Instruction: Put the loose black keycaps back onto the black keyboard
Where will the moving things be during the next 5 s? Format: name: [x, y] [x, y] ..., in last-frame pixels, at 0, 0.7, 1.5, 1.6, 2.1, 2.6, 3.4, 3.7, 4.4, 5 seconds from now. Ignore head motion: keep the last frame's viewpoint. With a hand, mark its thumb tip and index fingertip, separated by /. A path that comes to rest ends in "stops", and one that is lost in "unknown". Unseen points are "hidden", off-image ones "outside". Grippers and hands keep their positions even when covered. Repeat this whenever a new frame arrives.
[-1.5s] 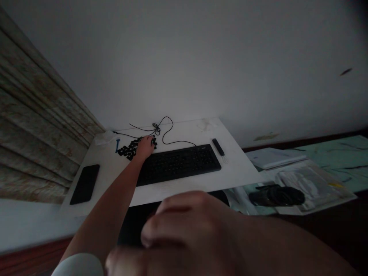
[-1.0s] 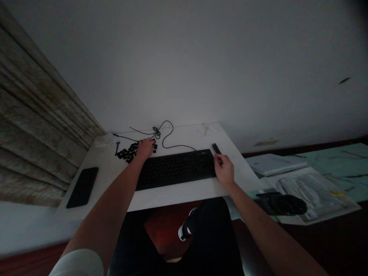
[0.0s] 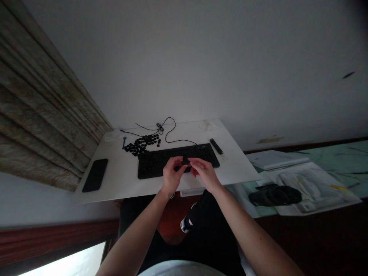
black keycap: [185, 161] [202, 163] [196, 160] [196, 160] hidden hidden hidden hidden hidden hidden
black keycap: hidden hidden hidden hidden hidden hidden hidden [134, 148] [142, 146] [160, 159]
left hand: [185, 166]/[182, 159] [188, 171]/[190, 167] [186, 169]/[188, 163] [186, 169]/[188, 163] [186, 169]/[188, 163] [186, 169]/[188, 163] [135, 153]/[132, 147] [136, 150]/[137, 147] [141, 147]/[141, 145] [157, 158]/[158, 160]
right hand: [191, 162]/[188, 160] [198, 163]/[199, 164] [194, 162]/[195, 162] [194, 162]/[195, 162] [193, 163]/[198, 160] [196, 164]/[200, 161] [218, 154]/[221, 161] [217, 154]/[220, 161] [217, 154]/[220, 161] [203, 158]/[206, 165]

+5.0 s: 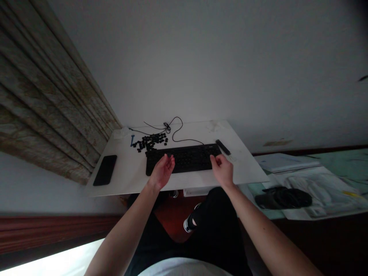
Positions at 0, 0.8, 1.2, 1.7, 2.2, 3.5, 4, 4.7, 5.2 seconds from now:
black keycap: [170, 156] [186, 173] [187, 164] [177, 161] [178, 162] hidden hidden hidden hidden
left hand: [166, 155]/[168, 157] [185, 176]/[186, 175] [158, 166]/[161, 162] [164, 170]/[167, 165] [167, 172]/[170, 165] stops
right hand: [212, 157]/[215, 164] [187, 174]/[186, 174] [185, 164]/[185, 165] [177, 163]/[176, 164] [177, 164]/[178, 165] stops

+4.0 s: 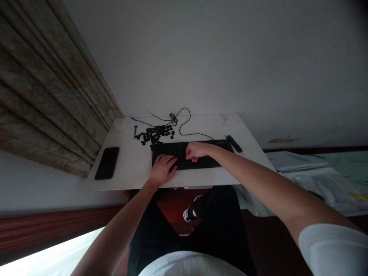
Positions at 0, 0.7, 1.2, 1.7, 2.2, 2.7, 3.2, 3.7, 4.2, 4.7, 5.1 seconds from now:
black keycap: hidden hidden hidden hidden hidden hidden hidden [164, 139] [194, 152] stops
right hand: [186, 161]/[189, 161] [186, 162]/[188, 160] [186, 162]/[189, 160] [187, 162]/[190, 160] [192, 158]/[194, 161] [192, 157]/[194, 160] [193, 156]/[194, 160] [193, 156]/[193, 159] [197, 157]/[194, 153] [196, 159]/[191, 152] [195, 159]/[192, 154]

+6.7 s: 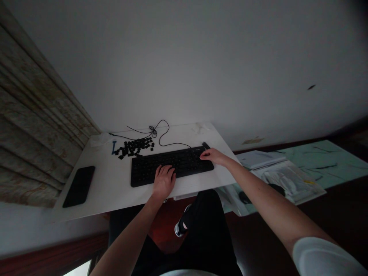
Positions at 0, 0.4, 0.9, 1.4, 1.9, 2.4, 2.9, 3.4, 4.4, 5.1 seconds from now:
black keycap: [200, 157] [201, 158] [200, 158] [200, 158] [200, 158] [199, 158] [200, 158] [200, 160] [194, 158] [169, 153]
left hand: [174, 175]/[176, 171] [174, 174]/[175, 170] [174, 175]/[176, 170] [174, 175]/[175, 170] [174, 174]/[176, 170] [174, 174]/[176, 170] [174, 174]/[176, 170] [174, 174]/[176, 170] [140, 170]/[141, 166] [137, 169]/[136, 162]
right hand: [199, 159]/[200, 160] [199, 160]/[201, 159] [199, 160]/[203, 157] [199, 160]/[202, 157] [202, 161]/[197, 159] [201, 161]/[197, 159] [201, 161]/[198, 160] [201, 162]/[198, 162] [194, 160]/[195, 157] [170, 156]/[168, 155]

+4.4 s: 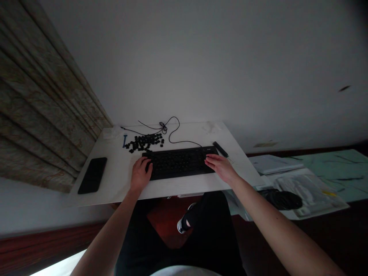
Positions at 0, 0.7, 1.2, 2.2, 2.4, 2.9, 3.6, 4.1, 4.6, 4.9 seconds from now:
black keycap: [206, 157] [180, 150] [176, 152] [161, 156] stops
left hand: [151, 165]/[152, 161] [147, 163]/[147, 157] [145, 163]/[145, 157] [148, 164]/[150, 159] [148, 164]/[149, 157] unknown
right hand: [206, 159]/[207, 156] [181, 153]/[179, 152] [175, 154]/[176, 155] [162, 158]/[162, 158] stops

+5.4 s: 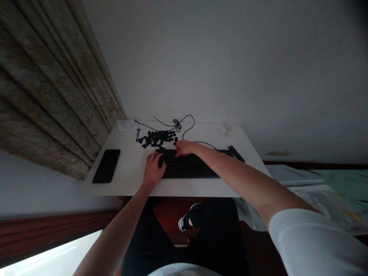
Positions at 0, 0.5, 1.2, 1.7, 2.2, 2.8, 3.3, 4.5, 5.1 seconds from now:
black pen-shaped screwdriver: [236, 154] [238, 155] [255, 144] [226, 144] [213, 143] [212, 142] [213, 144] [213, 144] [208, 146]
left hand: [163, 162]/[164, 154] [164, 162]/[164, 154] [205, 169]/[204, 161] [203, 168]/[203, 161] [203, 168]/[203, 160] [203, 168]/[202, 158] [203, 168]/[202, 158] [203, 168]/[202, 159] [202, 162]/[201, 157]
right hand: [175, 158]/[179, 157] [236, 149]/[237, 151] [244, 152]/[241, 154] [209, 148]/[210, 150] [203, 153]/[204, 153] [203, 153]/[203, 152] [204, 153]/[204, 153] [204, 154]/[204, 153] [201, 154]/[201, 151]

